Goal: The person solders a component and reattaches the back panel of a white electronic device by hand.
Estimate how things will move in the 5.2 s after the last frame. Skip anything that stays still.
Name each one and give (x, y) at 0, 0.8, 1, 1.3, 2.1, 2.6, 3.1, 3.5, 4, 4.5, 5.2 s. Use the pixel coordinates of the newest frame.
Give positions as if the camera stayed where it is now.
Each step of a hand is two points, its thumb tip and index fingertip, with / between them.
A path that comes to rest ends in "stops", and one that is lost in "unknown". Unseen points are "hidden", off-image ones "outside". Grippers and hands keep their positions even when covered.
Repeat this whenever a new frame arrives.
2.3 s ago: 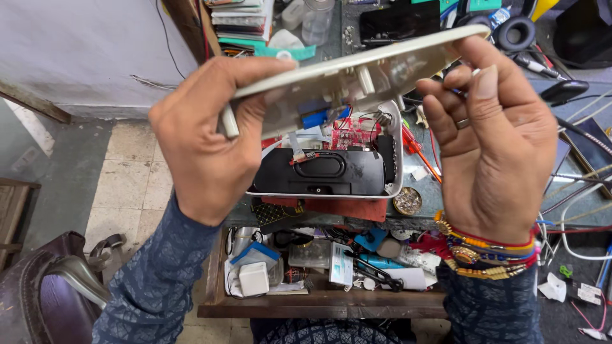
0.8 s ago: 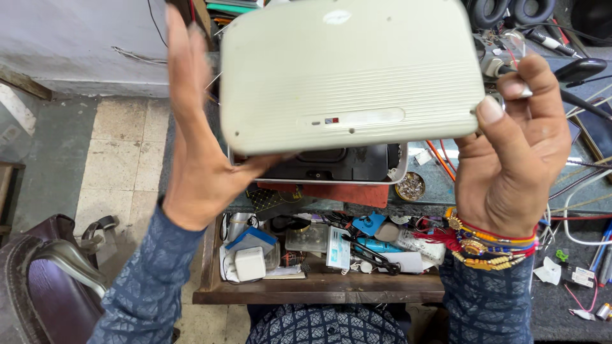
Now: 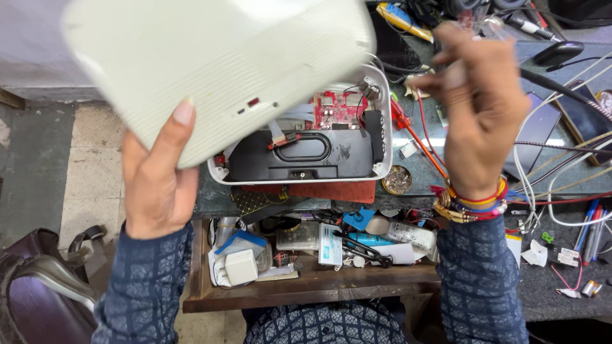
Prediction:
off-white plastic back panel: (218, 62) (230, 85) (244, 92) (239, 91) (224, 98) (231, 99) stops
black soldering iron: (564, 93) (537, 72) (526, 73) (525, 65) (306, 208) (299, 205) stops
left hand: (188, 116)/(193, 88) (222, 155)/(225, 163) (228, 161)/(228, 159) (225, 160)/(225, 153) (222, 153)/(220, 148) (229, 154)/(227, 150) (228, 154)/(224, 148) (229, 155)/(225, 147) stops
right hand: (434, 73)/(432, 42) (506, 76)/(506, 87) (513, 56)/(507, 61) (516, 67)/(512, 75) (304, 186)/(303, 168) (298, 183)/(300, 168) (296, 180)/(298, 166) (296, 181)/(297, 170) (297, 181)/(298, 171) (296, 182)/(298, 175) (298, 178)/(301, 169)

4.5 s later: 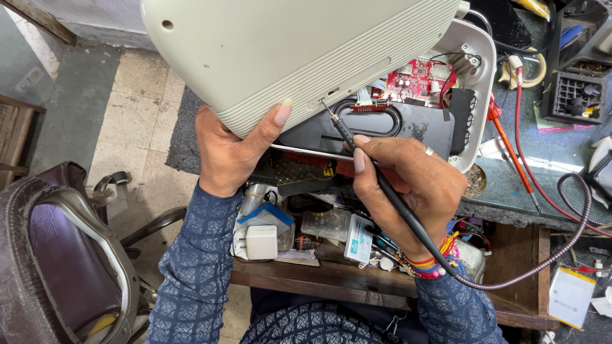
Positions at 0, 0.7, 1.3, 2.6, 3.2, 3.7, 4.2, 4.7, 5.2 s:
off-white plastic back panel: (296, 41) (295, 43) (298, 47) (297, 48) (294, 51) (291, 51) (290, 54) stops

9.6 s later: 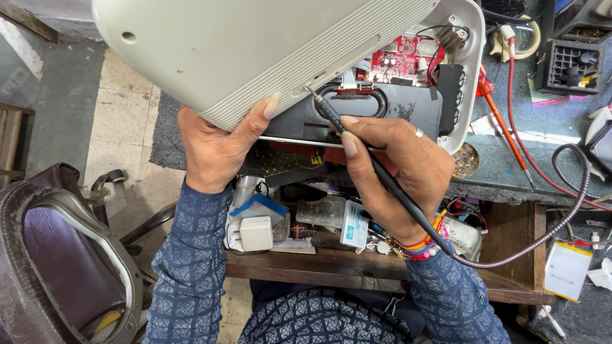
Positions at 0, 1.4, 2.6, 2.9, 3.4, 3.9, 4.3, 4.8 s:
off-white plastic back panel: (262, 35) (261, 39) (215, 16) (300, 179) (315, 127) (373, 154) (362, 150) (338, 156)
black soldering iron: (377, 165) (376, 168) outside outside stops
small red circuit board with ribbon cable: (354, 92) (354, 92) (354, 92) (371, 82) (415, 56) (510, 0) (376, 64) (310, 85)
left hand: (274, 106)/(266, 94) (275, 108)/(266, 94) (215, 122)/(182, 82) (223, 182)/(211, 148) (231, 154)/(208, 134) (300, 159)/(312, 149) (267, 167)/(312, 124) (272, 177)/(306, 122)
right hand: (349, 136)/(354, 127) (347, 138)/(352, 126) outside (593, 83)/(591, 82) (429, 91)/(439, 69) (562, 40)/(575, 1) (402, 65)/(385, 31) (344, 79)/(322, 67)

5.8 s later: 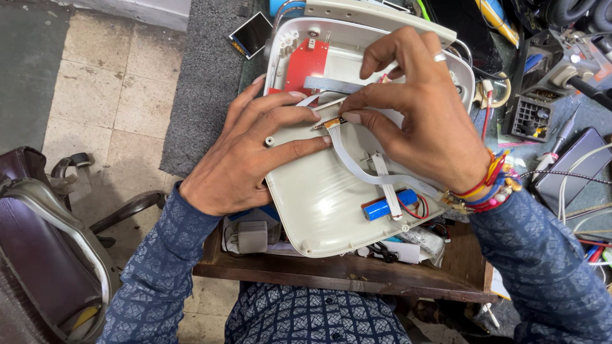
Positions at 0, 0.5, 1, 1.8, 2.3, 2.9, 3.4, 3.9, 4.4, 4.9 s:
left hand: (307, 198)/(330, 150) (306, 194)/(330, 151) (307, 192)/(328, 151) (308, 193)/(327, 152) (310, 192)/(327, 153) (314, 189)/(328, 152) stops
right hand: (354, 122)/(346, 107) (361, 116)/(350, 112) (364, 115)/(351, 113) (368, 128)/(347, 119) (368, 126)/(348, 120) (355, 120)/(353, 110) (356, 118)/(352, 114) (359, 126)/(351, 117) (358, 124)/(355, 117) (361, 130)/(349, 120)

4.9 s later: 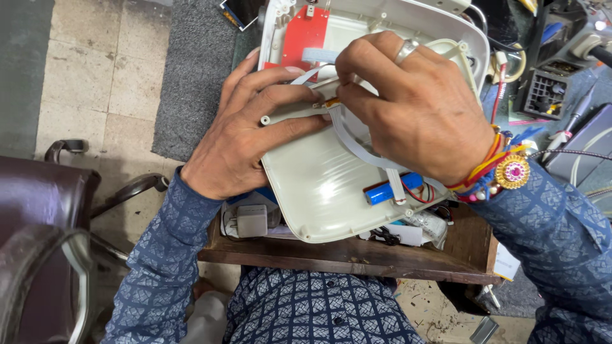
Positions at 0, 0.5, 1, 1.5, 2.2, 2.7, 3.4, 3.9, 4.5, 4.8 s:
off-white plastic back panel: (352, 161) (397, 176) (439, 227) (439, 237) (451, 206) (441, 193) (448, 139) (390, 19) (389, 27) (394, 36)
small red circuit board with ribbon cable: (332, 101) (371, 141) (420, 203) (428, 201) (398, 142) (391, 129) (378, 107) hidden hidden hidden
left hand: (313, 165)/(327, 130) (336, 173)/(356, 172) (370, 215)/(399, 211) (371, 222)/(410, 217) (354, 191)/(386, 155) (345, 194)/(382, 151) (339, 162)/(356, 103) (321, 61)/(323, 21) (321, 42)/outside (317, 49)/(323, 6)
right hand: (360, 102)/(347, 91) (518, 131)/(562, 70) (541, 197)/(525, 199) (529, 201)/(511, 198) outside/(527, 105) (582, 128)/(509, 98) outside/(507, 70) (546, 36)/(500, 22) (446, 131)/outside (432, 114)/(606, 14)

